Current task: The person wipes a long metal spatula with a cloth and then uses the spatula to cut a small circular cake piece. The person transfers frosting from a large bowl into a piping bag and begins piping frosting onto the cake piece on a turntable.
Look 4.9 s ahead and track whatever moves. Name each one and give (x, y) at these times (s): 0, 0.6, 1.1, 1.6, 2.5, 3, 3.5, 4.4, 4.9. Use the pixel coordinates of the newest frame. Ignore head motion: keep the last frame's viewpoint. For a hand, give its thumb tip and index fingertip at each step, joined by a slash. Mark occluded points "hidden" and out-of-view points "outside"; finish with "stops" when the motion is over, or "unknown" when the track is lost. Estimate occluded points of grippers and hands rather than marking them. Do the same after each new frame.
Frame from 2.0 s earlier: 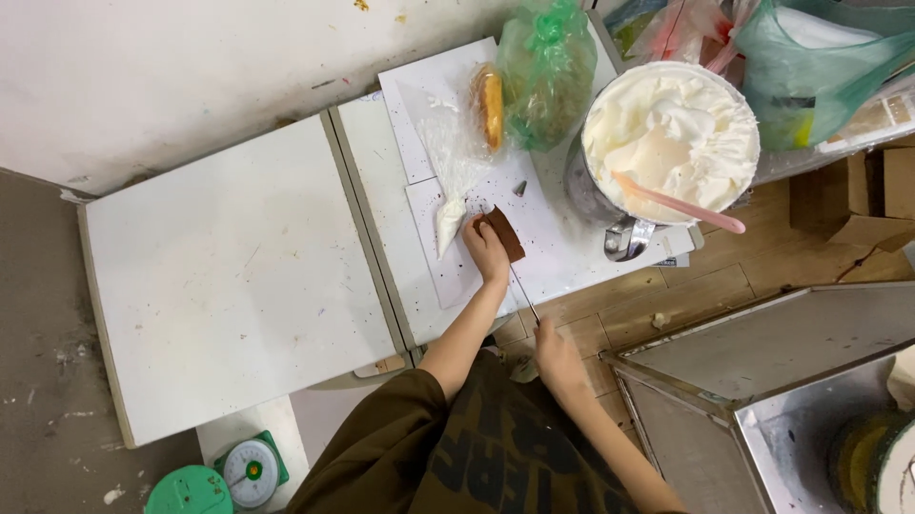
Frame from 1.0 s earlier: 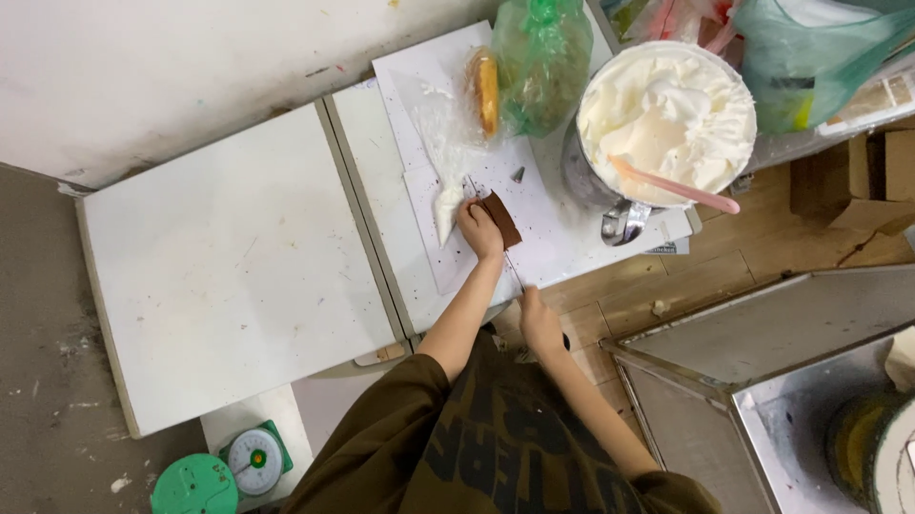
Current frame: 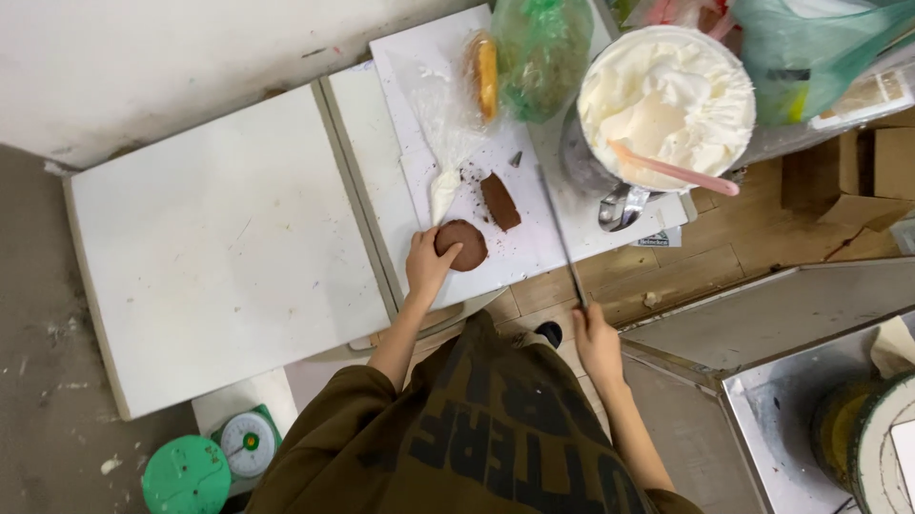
long knife with wooden handle: (563, 246) (575, 246) (566, 207) (573, 231) (587, 278) stops
round chocolate cake layer: (460, 244) (467, 283) stops
round chocolate cake layer: (500, 201) (507, 208) (509, 244) stops
clear plastic piping bag: (446, 166) (446, 166) (433, 162) (542, 241) (730, 510) outside outside outside (611, 460)
left hand: (460, 246)/(436, 227) (515, 240)/(512, 167) (441, 199)/(422, 186) (505, 317)/(499, 275) outside/(706, 495) (687, 482)/(694, 483) outside (752, 513)/outside (553, 417)/(556, 376)
right hand: (575, 312)/(581, 309) (586, 303)/(594, 291) (563, 269)/(576, 245) (512, 269)/(511, 255) outside/(730, 512) outside outside outside (759, 492)/(736, 424)

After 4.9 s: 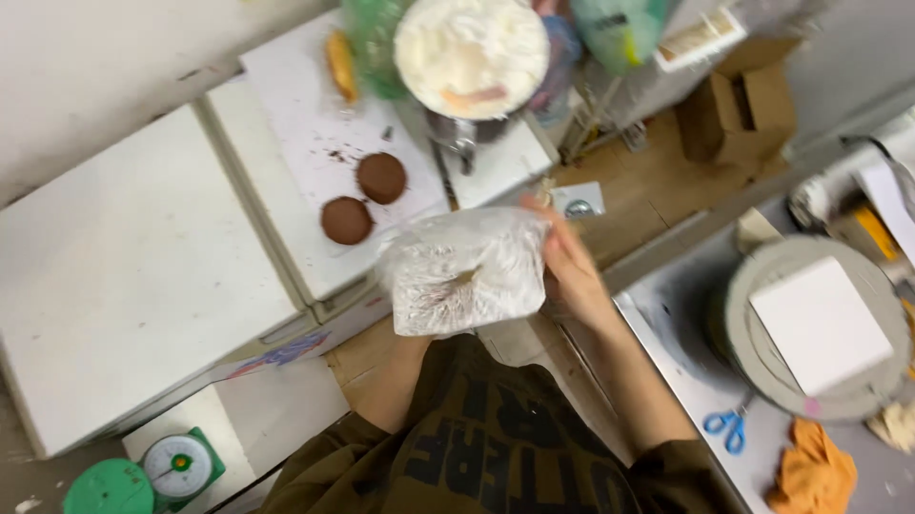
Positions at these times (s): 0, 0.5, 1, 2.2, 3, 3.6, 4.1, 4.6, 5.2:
clear plastic piping bag: (462, 274) (346, 161) (373, 75) (394, 96) (315, 101) (370, 92) (356, 92) (349, 107) (414, 100)
pink spatula: (476, 97) (477, 85) (488, 60) (442, 91) (520, 24) (527, 28) (452, 112) (487, 75) (489, 71)
left hand: (425, 271)/(428, 242) (322, 157)/(339, 132) (337, 76)/(364, 51) (431, 99)/(423, 80) (316, 84)/(328, 81) (357, 67)/(370, 63) (342, 70)/(352, 64) (342, 92)/(334, 63) (388, 111)/(386, 53)
right hand: (551, 233)/(541, 201) (500, 81)/(505, 85) (510, 83)/(503, 65) (437, 68)/(440, 70) (547, 18)/(545, 5) (550, 46)/(544, 37) (517, 100)/(500, 92) (449, 67)/(443, 74) (640, 161)/(604, 151)

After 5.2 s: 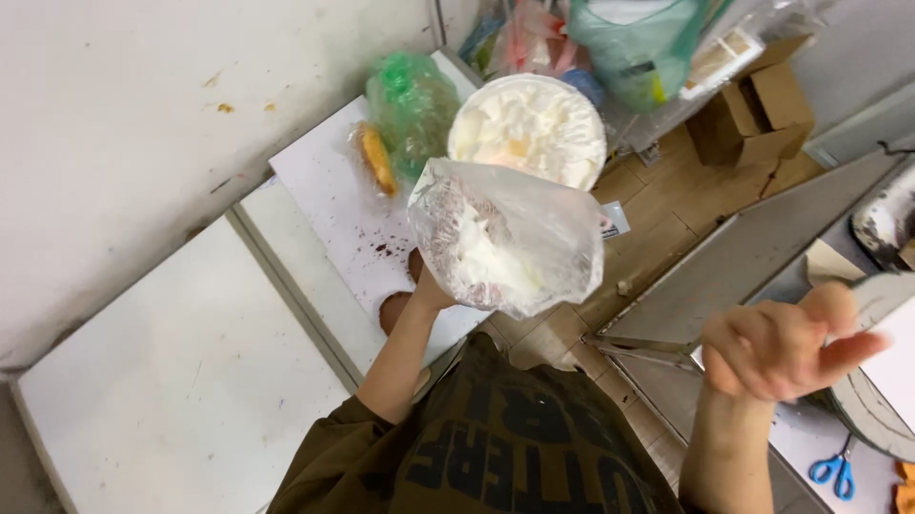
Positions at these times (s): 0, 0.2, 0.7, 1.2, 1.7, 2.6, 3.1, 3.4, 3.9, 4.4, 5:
clear plastic piping bag: (493, 246) (660, 309) outside outside outside outside outside outside outside outside outside
left hand: (475, 273)/(452, 191) (588, 303)/(550, 179) outside outside outside outside outside outside (897, 333)/(888, 317) (899, 334)/(893, 324) (899, 335)/(891, 326)
right hand: (786, 327)/(737, 314) (596, 353)/(637, 293) (816, 439)/(852, 421) outside outside outside outside outside outside outside outside

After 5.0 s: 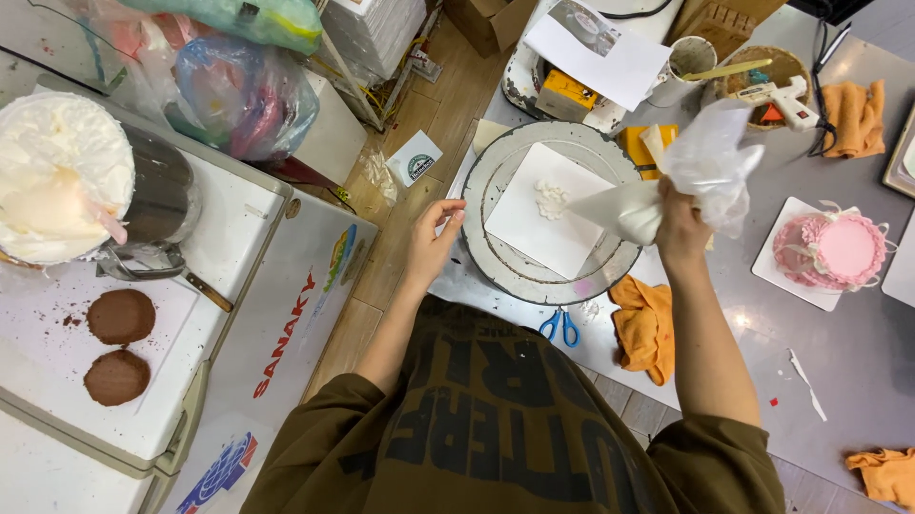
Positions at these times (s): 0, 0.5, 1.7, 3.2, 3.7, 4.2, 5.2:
round chocolate cake layer: (116, 377) (116, 377) (116, 377) (347, 276) (571, 193) stops
clear plastic piping bag: (639, 210) (774, 185) (672, 206) (580, 320) (771, 416) (776, 356) (661, 200)
left hand: (461, 213)/(464, 204) (460, 218)/(460, 209) (395, 265)/(391, 254) (353, 318)/(343, 236) (560, 232)/(591, 159) (559, 262)/(579, 181) (512, 176)/(498, 144)
right hand: (684, 175)/(666, 182) (867, 205)/(846, 145) (770, 220)/(744, 188) (649, 339)/(645, 304) (856, 468)/(853, 446) (867, 395)/(857, 374) (704, 174)/(686, 183)

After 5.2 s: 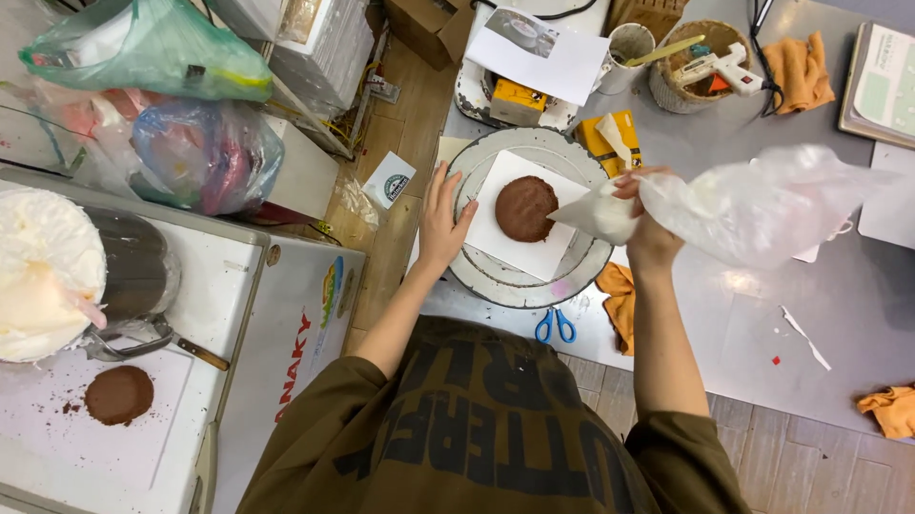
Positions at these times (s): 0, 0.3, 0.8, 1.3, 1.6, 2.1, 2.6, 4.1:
clear plastic piping bag: (615, 214) (611, 188) (581, 227) (692, 174) (666, 238) (622, 234) (592, 204) (365, 303)
left hand: (474, 202)/(457, 173) (475, 205)/(465, 185) (472, 203)/(463, 185) (470, 203)/(463, 187) (471, 205)/(463, 190) (471, 204)/(464, 190) (469, 206)/(463, 193) (165, 421)/(145, 418)
right hand: (650, 185)/(635, 196) (649, 160)/(639, 159) (610, 192)/(608, 202) (821, 188)/(775, 163) (772, 253)/(714, 193) (690, 207)/(664, 229) (643, 177)/(626, 193) (409, 272)/(390, 296)

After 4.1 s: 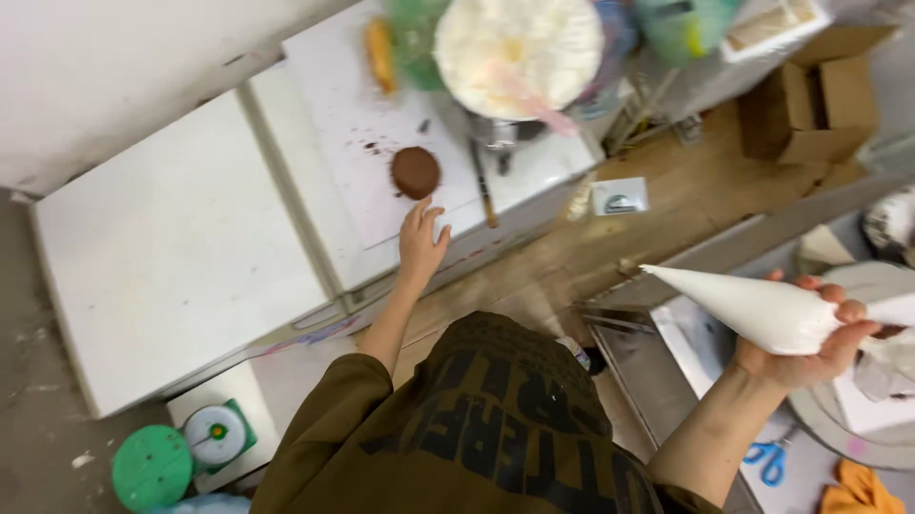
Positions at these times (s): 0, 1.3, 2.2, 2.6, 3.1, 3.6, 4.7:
round chocolate cake layer: (415, 173) (394, 153) (878, 351) (868, 358) (880, 369) (883, 364) (909, 363)
clear plastic piping bag: (765, 311) (803, 396) outside outside outside outside outside
left hand: (448, 226)/(441, 211) (387, 158)/(381, 152) (914, 364)/outside (909, 396)/outside outside (862, 388)/outside outside
right hand: (869, 333)/(828, 332) (890, 456)/(873, 424) outside outside outside outside outside

